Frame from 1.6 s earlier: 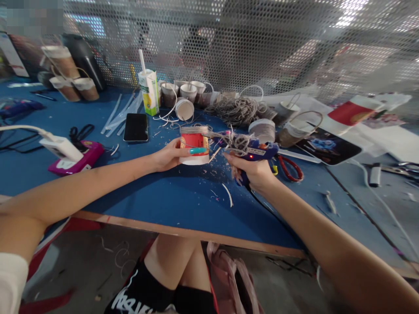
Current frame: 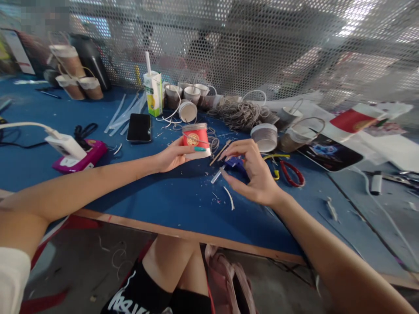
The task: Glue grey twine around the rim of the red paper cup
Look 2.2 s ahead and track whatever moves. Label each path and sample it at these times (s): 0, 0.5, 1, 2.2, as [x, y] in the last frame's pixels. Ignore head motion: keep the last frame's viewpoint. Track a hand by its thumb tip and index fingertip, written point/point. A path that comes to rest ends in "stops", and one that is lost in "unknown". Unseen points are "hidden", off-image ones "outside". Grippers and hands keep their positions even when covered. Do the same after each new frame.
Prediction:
left hand: [200, 149]/[201, 140] [207, 162]/[196, 143] stops
right hand: [221, 174]/[224, 156] [209, 185]/[206, 177] [233, 159]/[226, 164] [238, 159]/[227, 163]

